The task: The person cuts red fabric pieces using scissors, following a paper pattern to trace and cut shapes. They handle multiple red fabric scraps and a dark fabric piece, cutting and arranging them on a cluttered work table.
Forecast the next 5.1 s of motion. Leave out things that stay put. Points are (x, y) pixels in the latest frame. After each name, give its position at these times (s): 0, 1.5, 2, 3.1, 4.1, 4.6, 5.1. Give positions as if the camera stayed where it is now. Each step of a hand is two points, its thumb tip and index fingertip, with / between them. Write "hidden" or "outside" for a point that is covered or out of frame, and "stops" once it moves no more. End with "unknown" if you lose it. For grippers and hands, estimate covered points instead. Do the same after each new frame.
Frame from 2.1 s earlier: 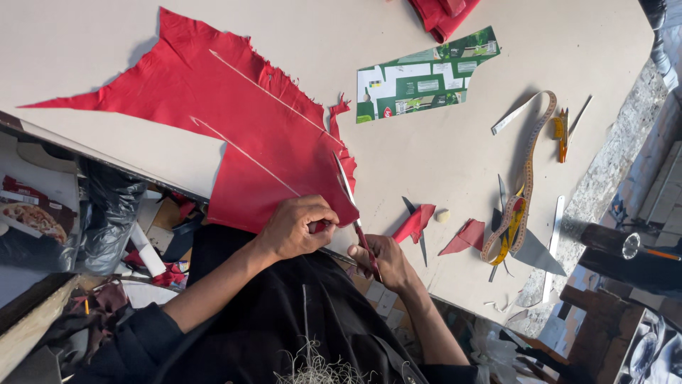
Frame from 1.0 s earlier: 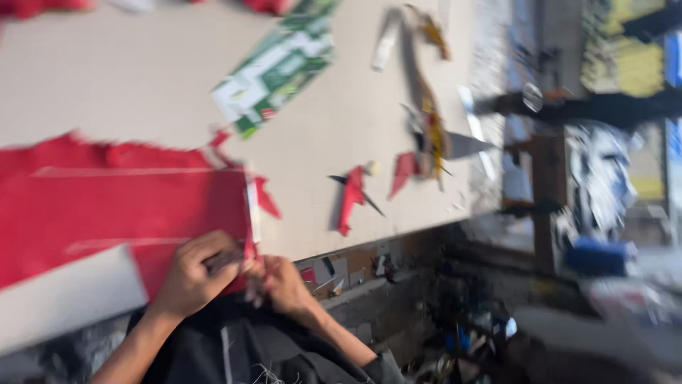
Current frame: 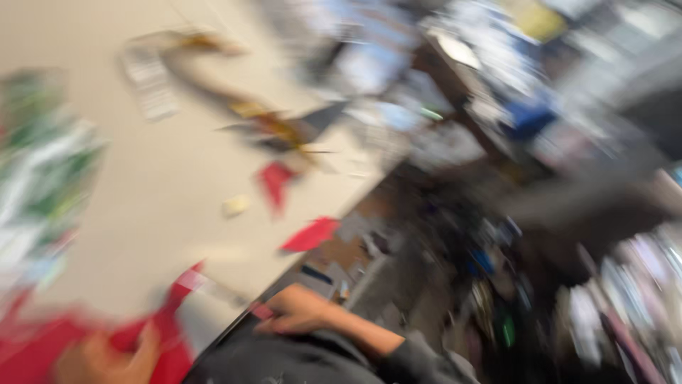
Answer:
red-handled scissors: (243, 302) (164, 290) (124, 309) outside (284, 240) (278, 259) (219, 235)
right hand: (261, 332)/(276, 322) (191, 306)/(222, 277) (145, 331)/(182, 302) outside/(85, 345) (297, 270)/(303, 273) (289, 278)/(303, 278) (233, 263)/(250, 263)

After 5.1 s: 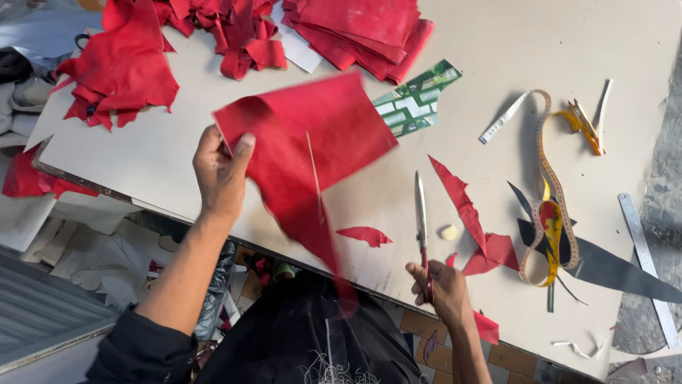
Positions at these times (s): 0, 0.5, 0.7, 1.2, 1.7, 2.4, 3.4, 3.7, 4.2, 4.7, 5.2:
red-handled scissors: (423, 243) (372, 301) (359, 310) (345, 286) (344, 274) (328, 256) (303, 208) (291, 189) (274, 169) (249, 140) (361, 226)
large red fabric piece with chalk lines: (298, 149) (266, 177) (253, 149) (239, 140) (241, 156) (246, 162) (242, 165) (245, 168) (245, 166) (241, 170) (250, 185)
left hand: (250, 142)/(244, 134) (234, 137)/(212, 125) (235, 100)/(228, 91) (294, 241)/(292, 231) (290, 246)/(290, 242) (292, 255)/(292, 249) (287, 265)/(288, 259) (288, 265)/(288, 260) (288, 262)/(288, 258) (286, 260)/(285, 257) (216, 141)/(205, 139)
right hand: (408, 267)/(414, 281) (357, 325)/(372, 338) (343, 337)/(356, 353) (352, 309)/(362, 337) (333, 292)/(357, 310) (313, 272)/(342, 295) (291, 223)/(318, 247) (281, 204)/(312, 227) (264, 181)/(293, 206) (241, 148)/(265, 175) (348, 246)/(362, 269)

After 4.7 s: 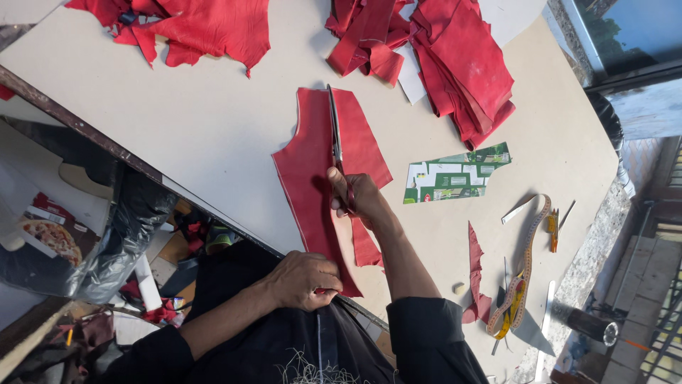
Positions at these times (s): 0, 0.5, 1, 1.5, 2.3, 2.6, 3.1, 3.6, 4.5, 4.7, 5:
red-handled scissors: (338, 156) (394, 266) (343, 303) (318, 267) (349, 291) (374, 293) (351, 284) (351, 271) (356, 231) (355, 235) (380, 286)
large red fabric piece with chalk lines: (311, 181) (301, 193) (236, 154) (237, 160) (214, 134) (238, 120) stops
tapered red fabric panel: (362, 144) (362, 144) (362, 144) (362, 144) (362, 144) (356, 153) (351, 183) (346, 191) (340, 198) (339, 203) (386, 175)
small leaf-shaped red fabric scrap: (405, 281) (405, 281) (405, 281) (405, 281) (405, 281) (408, 282) (405, 297) stops
pointed triangular red fabric scrap: (365, 247) (365, 247) (365, 247) (365, 247) (365, 247) (403, 254) (415, 270) stops
left hand: (334, 293)/(334, 290) (288, 133)/(278, 125) (301, 222)/(310, 218) (307, 222)/(312, 216) (316, 138)/(323, 131) (351, 201)/(351, 188) (340, 218)/(333, 214) (324, 233)/(329, 220) (319, 244)/(330, 213) (318, 247)/(332, 212) (382, 192)/(387, 140)
right hand: (329, 162)/(339, 199) (383, 285)/(383, 306) (346, 336)/(353, 346) (311, 293)/(301, 315) (351, 318)/(334, 339) (368, 313)/(352, 333) (359, 308)/(346, 327) (349, 291)/(344, 313) (350, 242)/(343, 268) (348, 249)/(345, 273) (369, 300)/(364, 321)

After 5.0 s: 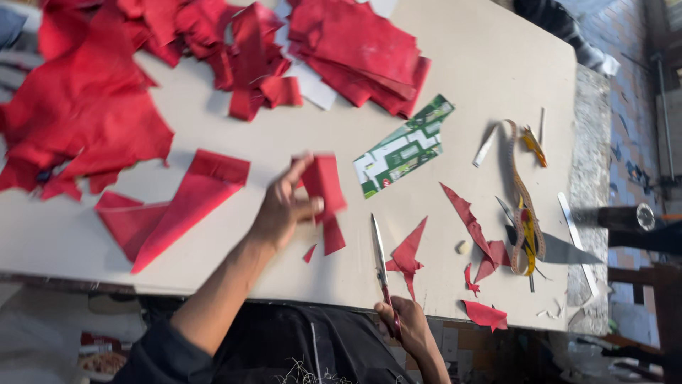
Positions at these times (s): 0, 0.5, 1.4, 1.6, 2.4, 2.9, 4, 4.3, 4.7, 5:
red-handled scissors: (384, 279) (480, 246) (498, 191) stops
large red fabric piece with chalk lines: (176, 213) (176, 213) (176, 213) (176, 213) (362, 212) (501, 151) stops
irregular red fabric piece with pointed tail: (96, 112) (96, 112) (96, 112) (96, 112) (96, 112) (33, 90) (320, 210) (305, 210) (295, 215) (290, 215)
long jagged red fabric strip: (465, 217) (465, 217) (472, 328) hidden hidden hidden hidden hidden hidden hidden
small leaf-shaped red fabric scrap: (409, 279) (409, 279) (339, 280) hidden hidden hidden hidden hidden hidden hidden
pointed triangular red fabric scrap: (408, 249) (408, 249) (358, 284) (271, 322) hidden hidden hidden hidden hidden hidden
small folded red fabric scrap: (485, 315) (485, 315) (480, 376) hidden hidden hidden hidden hidden hidden hidden
small angular red fabric scrap: (491, 259) (491, 259) (455, 357) hidden hidden hidden hidden hidden hidden hidden
short narrow red fabric offcut: (332, 236) (332, 236) (346, 319) hidden hidden hidden hidden hidden hidden hidden
left hand: (323, 204)/(310, 154) (363, 213)/(363, 174) (346, 299)/(351, 288) (290, 337)/(280, 316) (327, 198)/(324, 187) (191, 148)/(192, 146) (285, 205)/(267, 184) (279, 207)/(261, 193) (275, 224)/(272, 213) (229, 195)/(224, 186)
right hand: (376, 299)/(382, 319) (461, 263)/(478, 276) (466, 364)/(462, 365) (473, 327)/(467, 313) (393, 211)/(389, 203) (391, 176)/(382, 170) (349, 237)/(344, 226) (297, 217)/(294, 188) (296, 220)/(297, 182) (295, 222)/(297, 183)

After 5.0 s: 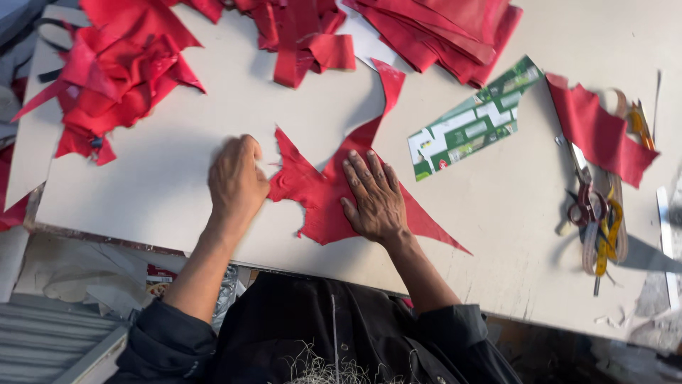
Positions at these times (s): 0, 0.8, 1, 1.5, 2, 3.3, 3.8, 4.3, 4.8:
red-handled scissors: (584, 181) (584, 181) (584, 181) (584, 181) (574, 168) (372, 222) (337, 170) (376, 189) (407, 231)
irregular red fabric piece with pointed tail: (336, 197) (362, 199) (362, 199) (362, 199) (362, 205) (268, 160) (263, 159) (288, 161) (259, 200)
curved red fabric strip: hidden hidden hidden hidden hidden hidden (357, 89) (390, 92) (401, 98)
left hand: (273, 165)/(269, 155) (406, 153)/(404, 93) (388, 227)/(383, 166) (444, 256)/(421, 191) (324, 207)/(288, 186) (328, 206)/(323, 200) (326, 215)/(321, 207) (295, 237)/(275, 228) (243, 251)/(223, 247)
right hand: (340, 198)/(345, 156) (397, 248)/(421, 214) (403, 249)/(425, 215) (580, 209)/(590, 199) (561, 197)/(574, 179) (395, 217)/(383, 245) (336, 166)/(342, 196) (385, 192)/(381, 222) (424, 236)/(420, 260)

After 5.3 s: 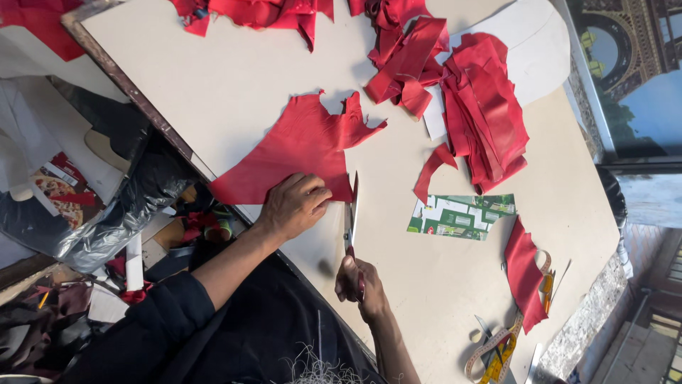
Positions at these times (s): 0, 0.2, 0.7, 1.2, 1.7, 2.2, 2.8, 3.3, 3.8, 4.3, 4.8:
red-handled scissors: (350, 240) (349, 243) (375, 251) (365, 321) (352, 284) (344, 271) (397, 272) (386, 323) (358, 249) (387, 256) (419, 349)
irregular red fabric piece with pointed tail: (298, 155) (296, 154) (312, 170) (303, 219) (300, 223) (295, 221) (289, 207) (365, 220) (316, 207) (313, 210) (455, 197)
ragged crumpled red fabric offcut: hidden hidden hidden hidden hidden (355, 228) (387, 233) (412, 256) stops
left hand: (326, 203)/(328, 194) (327, 206)/(329, 202) (326, 226)/(325, 227) (303, 268)/(302, 270) (306, 278)/(306, 259) (308, 279)/(307, 259) (337, 248)/(333, 225) (343, 239)/(364, 214) (298, 222)/(304, 213) (314, 212)/(310, 193) (476, 175)/(473, 159)
right hand: (349, 257)/(343, 282) (341, 259)/(343, 284) (374, 267)/(365, 288) (385, 344)/(379, 354) (354, 308)/(366, 321) (342, 285)/(352, 299) (391, 275)/(385, 296) (402, 343)/(373, 358) (355, 271)/(349, 289) (368, 270)/(359, 289) (383, 354)/(374, 367)

